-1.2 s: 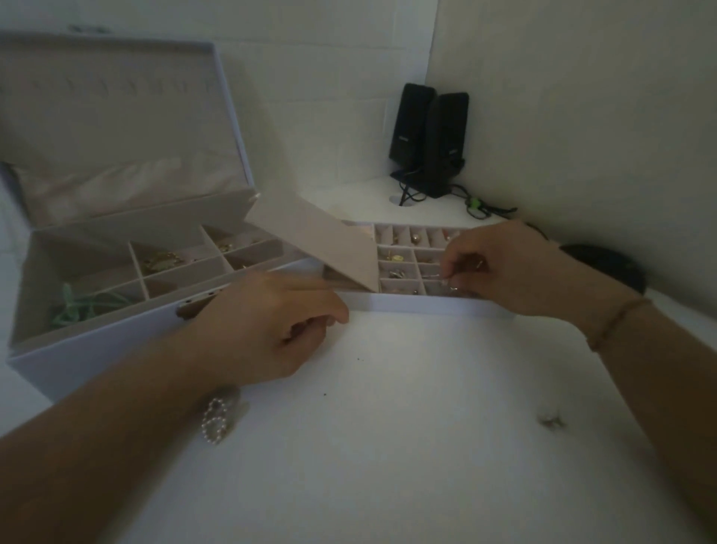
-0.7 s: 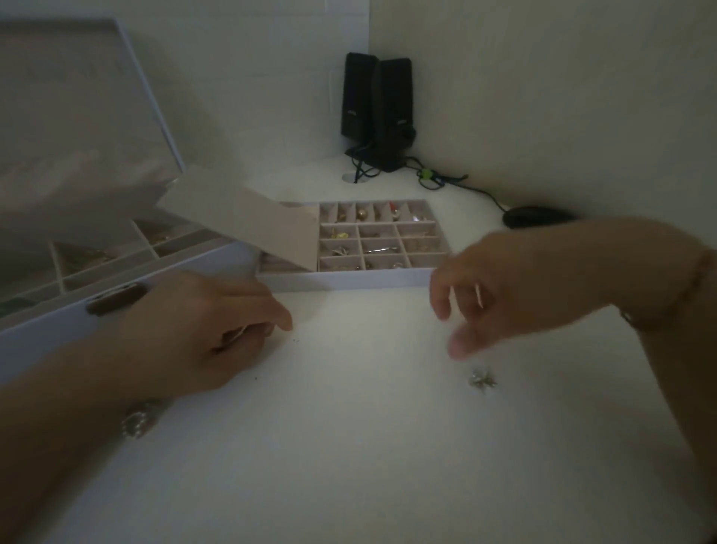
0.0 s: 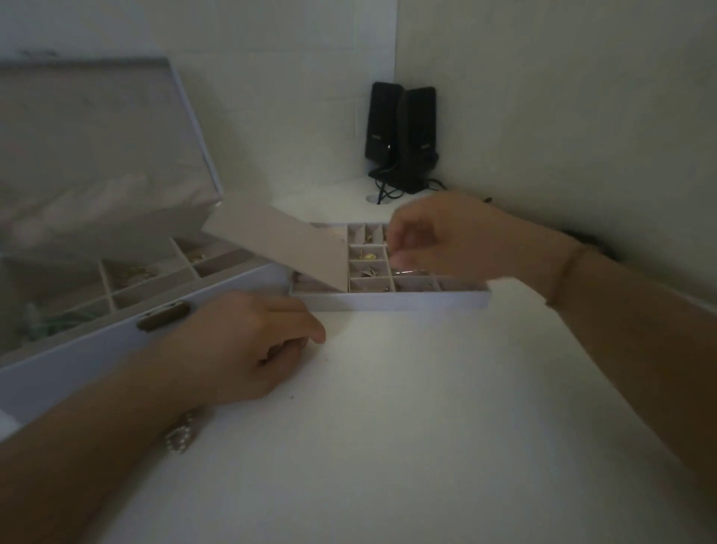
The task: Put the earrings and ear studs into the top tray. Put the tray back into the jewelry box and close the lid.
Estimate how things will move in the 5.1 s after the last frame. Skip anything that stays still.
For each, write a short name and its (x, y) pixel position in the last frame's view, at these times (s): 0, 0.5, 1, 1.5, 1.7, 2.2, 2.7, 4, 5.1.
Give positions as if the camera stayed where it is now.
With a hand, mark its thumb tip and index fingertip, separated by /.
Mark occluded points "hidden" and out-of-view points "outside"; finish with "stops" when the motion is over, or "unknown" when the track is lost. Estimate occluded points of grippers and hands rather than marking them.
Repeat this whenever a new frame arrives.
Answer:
pearl hoop earrings: (179, 435) (179, 435) (179, 435) (429, 263) (467, 267) hidden hidden hidden hidden
jewelry tray with compartments and flap: (381, 267) (381, 267) (381, 267) (381, 267) (381, 267) (381, 267) (381, 267) (389, 265) (272, 184)
left hand: (303, 338)/(320, 341) (260, 276)/(281, 283) (214, 248)/(247, 248) (261, 281)/(278, 290) (282, 288)/(298, 293) (284, 293)/(301, 292) (286, 287)/(292, 291) (335, 305)/(317, 276) (169, 231)/(150, 207)
right hand: (386, 264)/(392, 259) (354, 188)/(353, 195) (155, 470)/(149, 401) (421, 273)/(418, 262) (456, 274)/(455, 268) (393, 246)/(391, 233) (352, 234)/(359, 245) (433, 310)/(444, 238) (357, 218)/(358, 169)

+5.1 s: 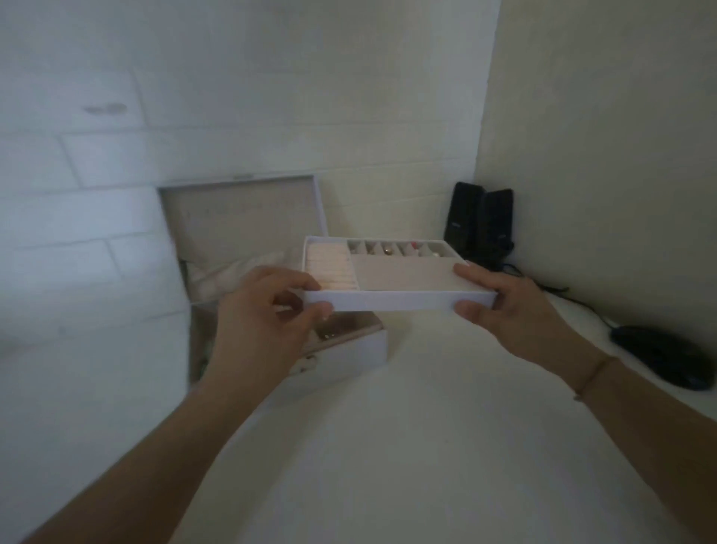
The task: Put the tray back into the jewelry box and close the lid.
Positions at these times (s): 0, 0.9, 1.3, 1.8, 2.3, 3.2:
jewelry tray with compartments and flap: (392, 275) (281, 317) (280, 332) (289, 329) hidden hidden
white jewelry box with hinged lid: (269, 303) (269, 303) (269, 303) (284, 317) (293, 339) (274, 306)
left hand: (324, 305)/(319, 290) (210, 372)/(205, 369) (211, 319)/(203, 333) (143, 232)/(182, 246) (195, 338)/(214, 306) (225, 348)/(166, 317)
right hand: (453, 304)/(455, 264) (349, 323)/(340, 297) (346, 330)/(339, 308) (347, 340)/(369, 274) (397, 295)/(372, 281) (321, 320)/(348, 270)

